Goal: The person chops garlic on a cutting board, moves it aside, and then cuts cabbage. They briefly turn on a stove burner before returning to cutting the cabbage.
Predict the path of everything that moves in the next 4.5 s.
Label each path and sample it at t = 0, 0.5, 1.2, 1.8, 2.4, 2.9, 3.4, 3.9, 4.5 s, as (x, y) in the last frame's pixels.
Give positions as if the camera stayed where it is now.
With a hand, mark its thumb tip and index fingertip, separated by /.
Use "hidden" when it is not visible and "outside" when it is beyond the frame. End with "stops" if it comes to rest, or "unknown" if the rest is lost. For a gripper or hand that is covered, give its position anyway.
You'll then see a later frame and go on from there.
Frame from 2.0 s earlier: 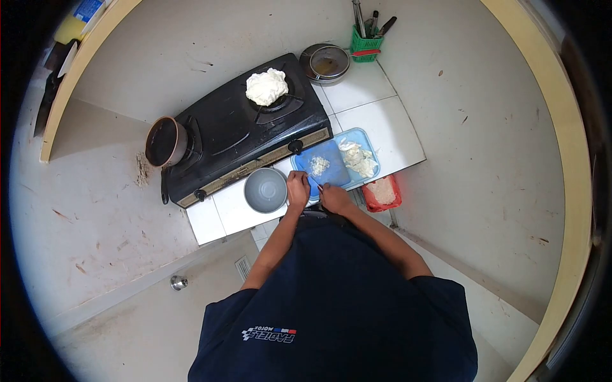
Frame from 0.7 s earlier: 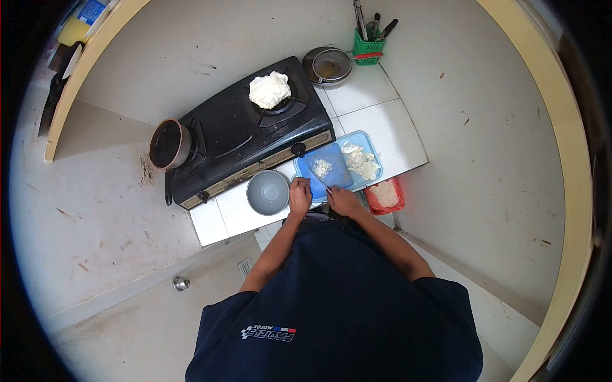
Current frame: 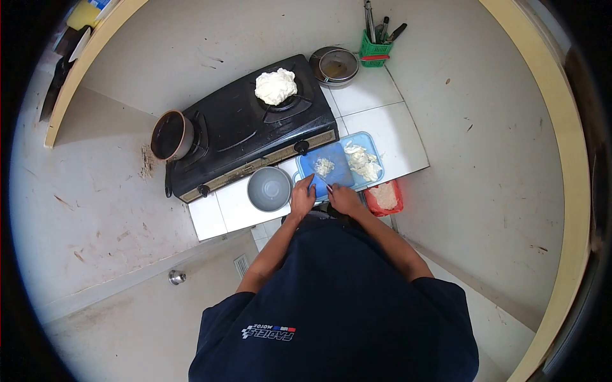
red-handled kitchen knife: (328, 186) (334, 175) (344, 176) (346, 174) (340, 171) stops
left hand: (313, 186)/(313, 174) (327, 194)/(339, 172) (334, 197)/(344, 172) (320, 187)/(312, 162) (306, 194)/(304, 181) (241, 206)/(240, 197) (175, 223)/(180, 216) (177, 226)/(182, 220) (163, 206)/(170, 200)
right hand: (328, 193)/(336, 190) (341, 188)/(347, 183) (348, 180)/(344, 194) (349, 186)/(355, 185) (344, 186)/(348, 174) (300, 186)/(304, 177) (174, 175)/(179, 181) (164, 167)/(166, 177) (162, 172)/(164, 180)

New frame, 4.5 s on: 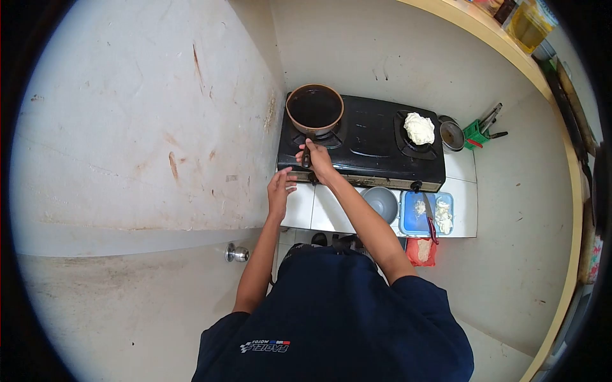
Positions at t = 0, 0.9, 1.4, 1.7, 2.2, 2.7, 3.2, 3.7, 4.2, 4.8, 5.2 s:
pale cabbage leaf piece: hidden hidden hidden hidden hidden (452, 216) (457, 213) (434, 201) (414, 204) (412, 209) (429, 215)
left hand: (284, 172)/(291, 170) (294, 146)/(317, 154) (361, 176)/(374, 184) (409, 185)/(415, 195) (444, 210)/(443, 210) (451, 218)/(453, 215) (457, 215)/(456, 211) (433, 201)/(432, 198) (413, 205)/(411, 200) (410, 210)/(409, 206) (429, 214)/(428, 213)
right hand: (309, 138)/(301, 147) (370, 198)/(364, 197) (407, 211)/(400, 210) (434, 223)/(428, 222) (448, 243)/(445, 242) (448, 246)/(445, 246) (447, 244)/(444, 243) (433, 230)/(437, 223) (441, 232)/(442, 232) (436, 220)/(439, 222) (439, 218)/(438, 221)

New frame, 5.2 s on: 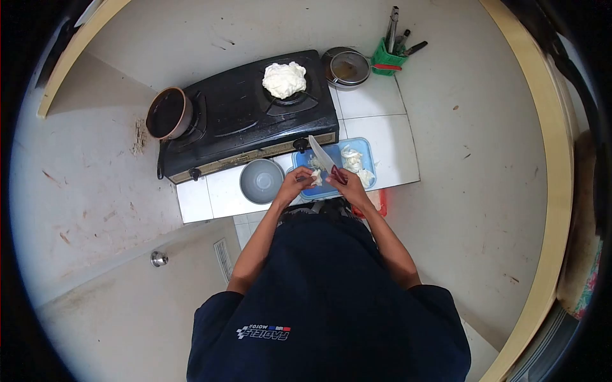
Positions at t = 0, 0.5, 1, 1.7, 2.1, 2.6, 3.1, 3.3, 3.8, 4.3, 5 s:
red-handled kitchen knife: (332, 166) (335, 161) (335, 162) (334, 170) (328, 171) (328, 166) (329, 170) (331, 167) (333, 175) (333, 183) (332, 189)
right hand: (328, 179)/(333, 181) (327, 173)/(328, 170) (325, 174)/(328, 172) (326, 182)/(330, 179) (321, 183)/(325, 179) (322, 179)/(324, 175) (320, 184)/(323, 179) (320, 180)/(323, 177) (324, 187)/(328, 183) (327, 192)/(329, 194) (330, 197)/(334, 198)

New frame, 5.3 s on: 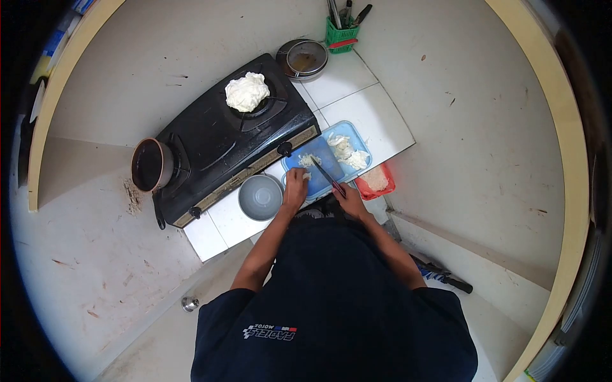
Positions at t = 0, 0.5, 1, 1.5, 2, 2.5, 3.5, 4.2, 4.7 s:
red-handled kitchen knife: (333, 181) (331, 183) (330, 187) (330, 191) (325, 188) (328, 189) (325, 184) (320, 186) (320, 187)
right hand: (334, 190)/(337, 189) (332, 191)/(336, 189) (331, 195)/(335, 192) (333, 199)/(338, 193) (326, 194)/(333, 189) (329, 196)/(335, 190) (325, 192)/(332, 187) stops

